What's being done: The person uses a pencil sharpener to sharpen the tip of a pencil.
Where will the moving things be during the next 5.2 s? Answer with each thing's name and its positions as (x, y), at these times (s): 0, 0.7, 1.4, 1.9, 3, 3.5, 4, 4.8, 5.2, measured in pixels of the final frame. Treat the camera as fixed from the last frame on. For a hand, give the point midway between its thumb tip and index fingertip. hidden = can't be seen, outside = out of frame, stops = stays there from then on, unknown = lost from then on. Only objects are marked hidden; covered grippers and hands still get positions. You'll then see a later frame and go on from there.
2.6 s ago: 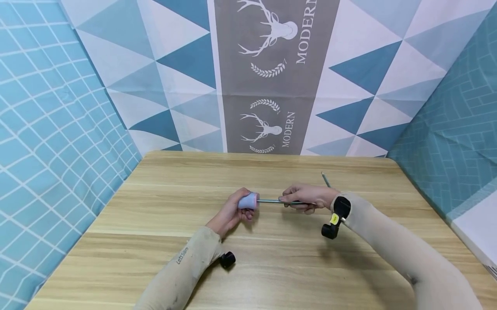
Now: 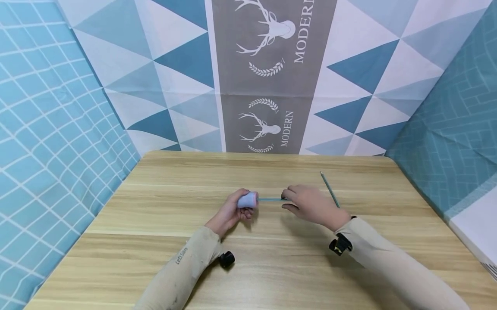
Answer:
lavender pencil sharpener: (248, 201) (246, 201) (248, 201) (248, 202) (247, 201) (248, 202) (249, 201) (248, 199) (240, 187)
green pencil: (285, 200) (284, 202) (285, 204) (287, 205) (296, 205) (306, 190) (319, 187) (318, 196) (319, 195)
left hand: (247, 196) (246, 196) (247, 196) (248, 197) (245, 196) (246, 197) (246, 196) (246, 191) (238, 184)
right hand: (280, 204) (278, 207) (279, 207) (276, 209) (291, 209) (300, 192) (314, 185) (313, 193) (314, 193)

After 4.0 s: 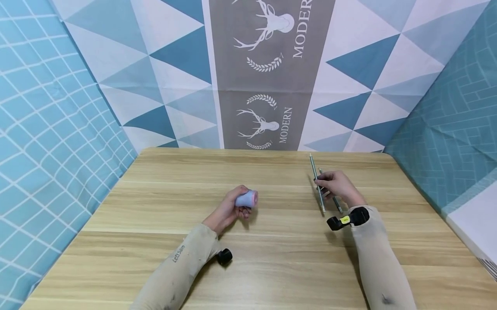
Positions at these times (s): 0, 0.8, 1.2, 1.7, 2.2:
lavender pencil sharpener: (247, 199) (246, 196) (238, 185) (228, 179) (223, 186)
left hand: (244, 193) (244, 188) (236, 181) (225, 175) (218, 184)

